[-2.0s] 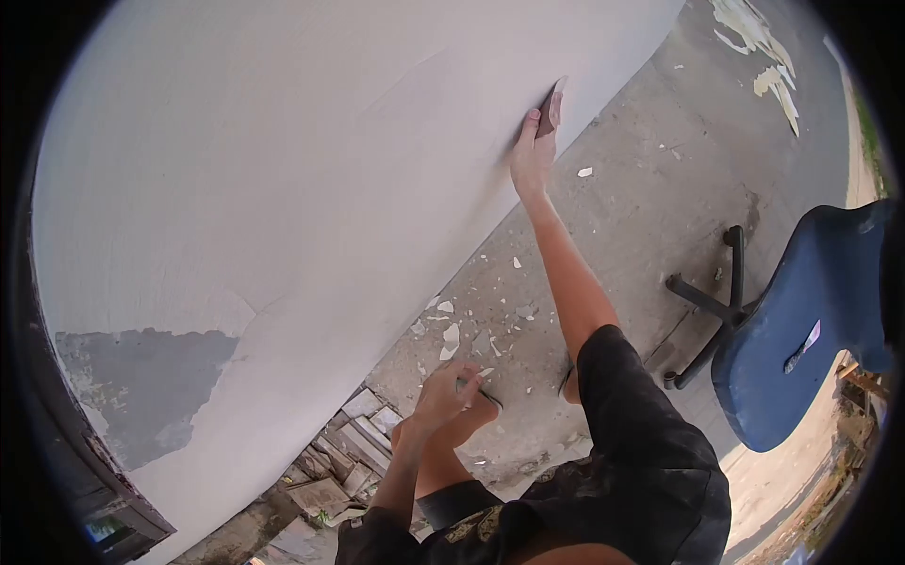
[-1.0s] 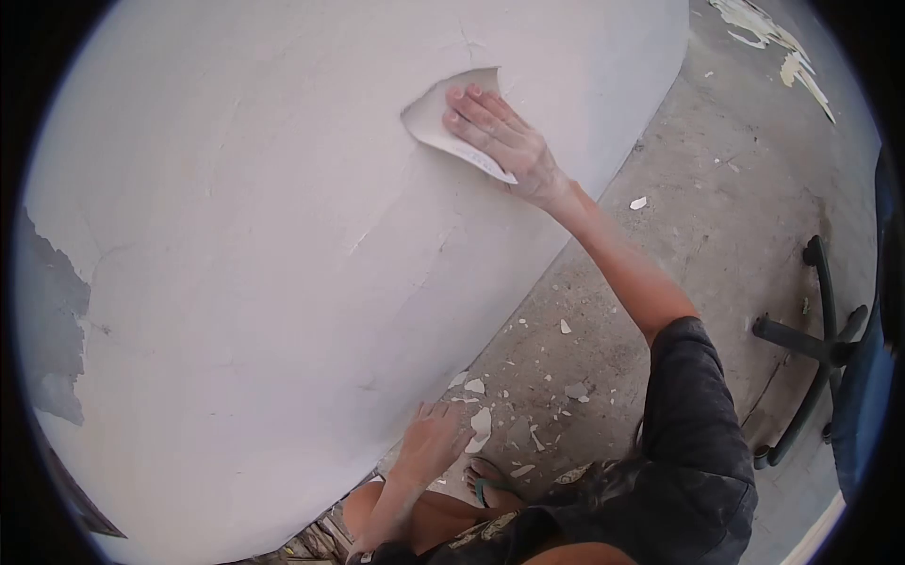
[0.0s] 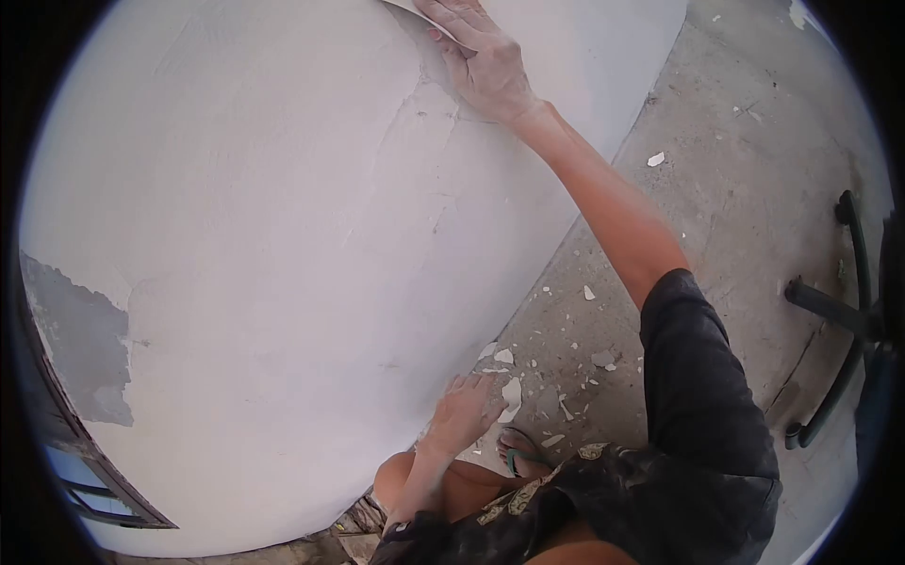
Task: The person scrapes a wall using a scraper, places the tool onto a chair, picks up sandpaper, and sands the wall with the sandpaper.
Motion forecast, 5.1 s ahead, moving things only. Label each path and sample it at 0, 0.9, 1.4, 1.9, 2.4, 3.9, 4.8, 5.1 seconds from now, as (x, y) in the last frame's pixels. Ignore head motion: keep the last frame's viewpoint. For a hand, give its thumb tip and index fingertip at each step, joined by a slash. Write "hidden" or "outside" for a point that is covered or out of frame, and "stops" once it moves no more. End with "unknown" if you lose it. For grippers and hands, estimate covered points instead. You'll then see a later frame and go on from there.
sandpaper sheet: (428, 14) (420, 87) (380, 43) (428, 5) (358, 203) outside (332, 162) (220, 218)
left hand: (507, 405)/(499, 376) (501, 400)/(495, 369) (517, 409)/(513, 378) (510, 403)/(505, 374) (519, 407)/(515, 377) (510, 403)/(503, 375) (512, 418)/(507, 389) (527, 415)/(521, 385)
right hand: (429, 157)/(397, 132) (438, 123)/(416, 78) (387, 102)/(365, 50) (460, 28)/outside (404, 116)/(367, 97) (465, 19)/outside (397, 54)/(349, 26) (268, 115)/(209, 103)

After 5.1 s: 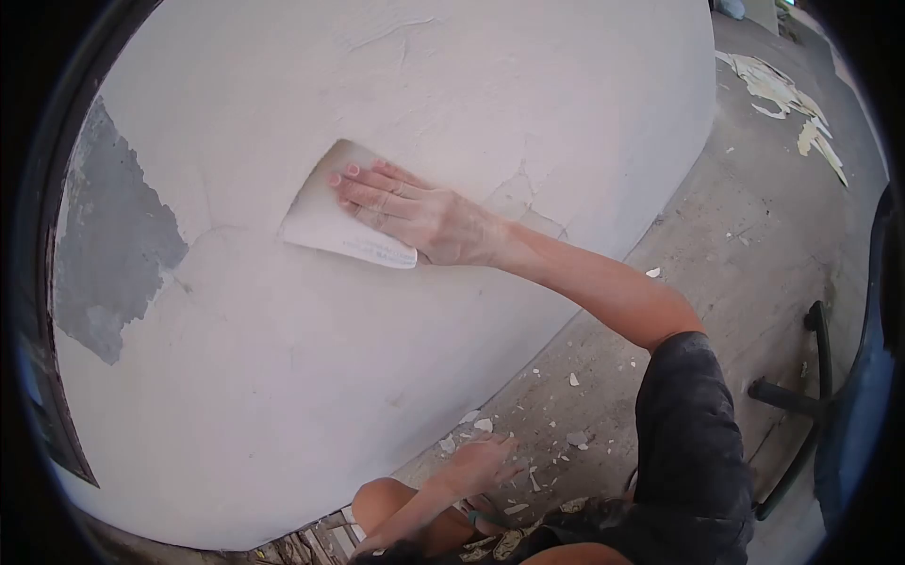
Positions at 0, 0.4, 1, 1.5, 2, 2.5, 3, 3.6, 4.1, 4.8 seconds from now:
sandpaper sheet: (344, 209) (329, 200) (546, 10) (336, 98) outside outside (388, 28) (371, 29) outside (362, 44)
left hand: (518, 466)/(514, 441) (520, 463)/(516, 435) (516, 462)/(515, 435) (527, 452)/(523, 424) (517, 447)/(514, 417) (511, 457)/(507, 428) (515, 459)/(510, 429) (514, 458)/(507, 429) (516, 456)/(503, 428) (505, 454)/(498, 420)
right hand: (419, 147)/(386, 110) (407, 100)/(370, 61) (514, 31)/outside (416, 88)/(381, 45) (439, 18)/outside (351, 48)/(352, 18) (376, 91)/(364, 42) (385, 92)/(349, 63) (449, 39)/(443, 6) (391, 75)/(345, 59)

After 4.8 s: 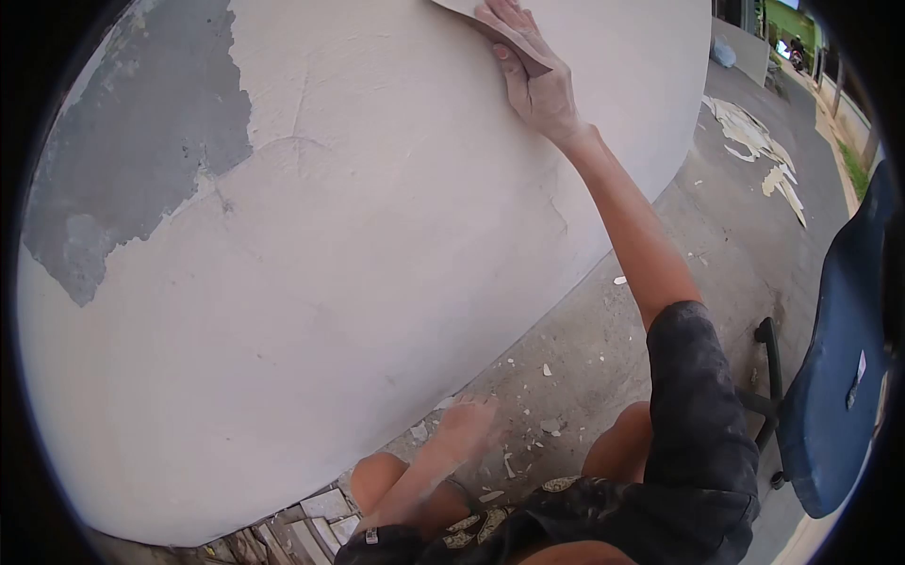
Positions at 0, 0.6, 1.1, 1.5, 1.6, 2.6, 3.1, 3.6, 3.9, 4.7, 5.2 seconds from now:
sandpaper sheet: (488, 23) (438, 56) (535, 20) (465, 134) (463, 170) (533, 242) outside (475, 111) (492, 143) (540, 69) (518, 183)
left hand: (507, 429)/(497, 398) (513, 435)/(504, 409) (518, 427)/(509, 401) (501, 354)/(515, 325) (499, 337)/(522, 300) (546, 239)/(504, 208) (455, 38)/outside (493, 143)/(517, 87) (506, 149)/(521, 93) (559, 125)/(575, 75) (537, 201)/(547, 153)
right hand: (498, 58)/(473, 29) (491, 74)/(476, 38) (542, 71)/(536, 29) (495, 189)/(476, 157) (500, 219)/(484, 196) (584, 191)/(563, 179) (660, 157)/(635, 156) (686, 158)/(654, 157) (686, 164)/(663, 169) (727, 174)/(716, 171) (736, 176)/(725, 172)

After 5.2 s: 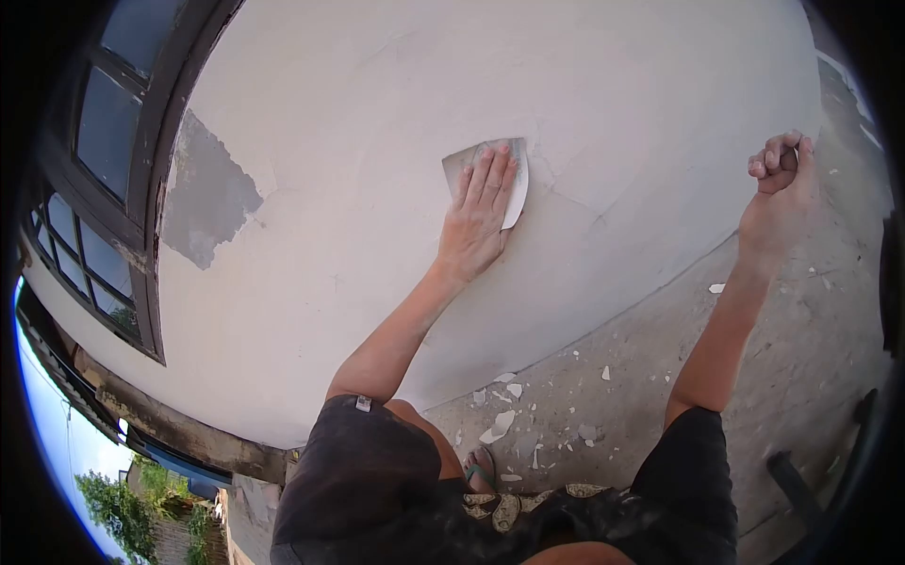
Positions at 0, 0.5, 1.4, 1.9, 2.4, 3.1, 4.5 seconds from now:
sandpaper sheet: (489, 178) (486, 140) (463, 51) (369, 34) (396, 79) (386, 32) (395, 161)
left hand: (525, 193)/(519, 141) (519, 163)/(517, 107) (515, 100)/(486, 40) (442, 47)/(392, 6) (456, 98)/(410, 51) (447, 68)/(407, 12) (436, 173)/(400, 128)
right hand: (805, 143)/(785, 135) (794, 143)/(772, 138) (799, 149)/(778, 143) (792, 152)/(771, 146) (778, 144)/(758, 142) (800, 150)/(780, 146) (784, 158)/(767, 142)

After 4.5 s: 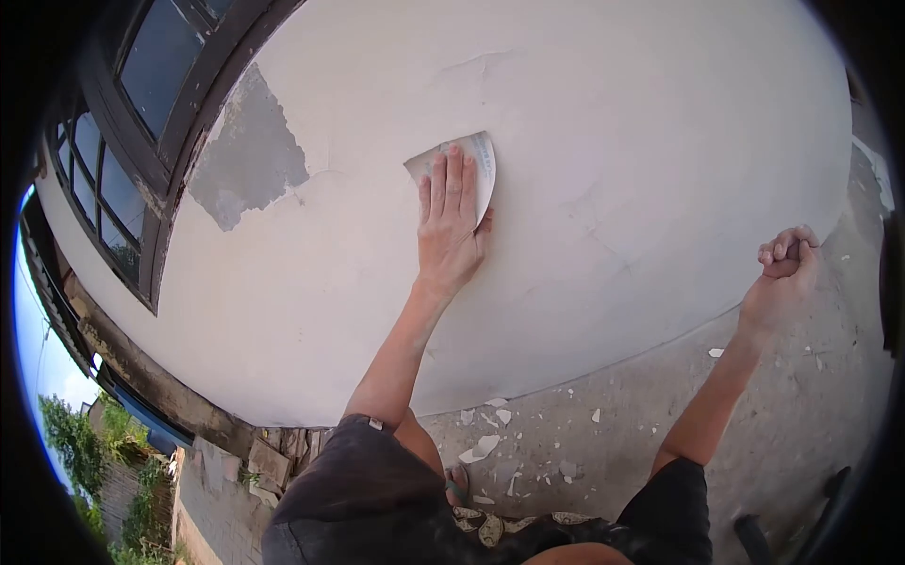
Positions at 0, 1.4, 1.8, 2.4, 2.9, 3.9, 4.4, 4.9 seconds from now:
sandpaper sheet: (455, 172) (465, 102) (501, 129) (324, 127) (331, 141) (318, 126) (286, 150) (276, 106)
left hand: (491, 193)/(470, 141) (496, 138)/(480, 85) (517, 161)/(493, 103) (368, 150)/(318, 115) (367, 149)/(326, 110) (357, 130)/(307, 103) (320, 151)/(285, 122) (299, 109)/(260, 86)
right hand: (807, 246)/(796, 229) (815, 258)/(801, 246) (819, 260)/(806, 249) (773, 235)/(754, 228) (771, 234)/(753, 229) (770, 235)/(753, 230) (775, 239)/(757, 235) (742, 227)/(724, 222)

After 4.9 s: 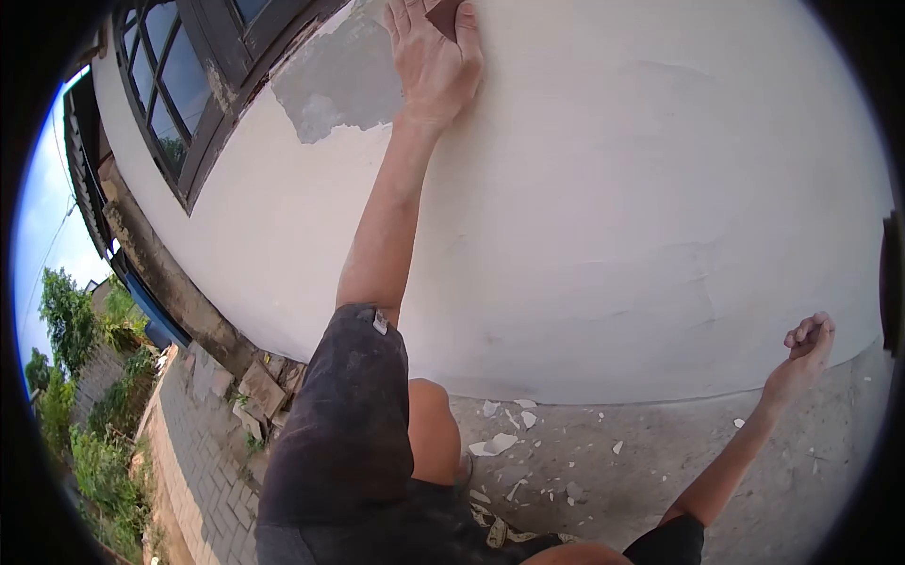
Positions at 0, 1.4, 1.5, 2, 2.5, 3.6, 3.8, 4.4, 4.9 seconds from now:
sandpaper sheet: (436, 14) outside outside outside (353, 27) (324, 114) (281, 129) (400, 130) (405, 112)
left hand: (466, 29)/outside (471, 16)/outside outside outside (370, 47)/(337, 17) (350, 125)/(324, 94) (327, 132)/(301, 113) (411, 150)/(370, 112) (409, 131)/(368, 93)
right hand: (826, 328)/(815, 316) (848, 343)/(839, 330) (847, 342)/(838, 329) (846, 341)/(837, 329) (824, 325)/(814, 312) (832, 327)/(822, 313) (832, 328)/(822, 315) (825, 323)/(813, 311) (822, 319)/(810, 309)

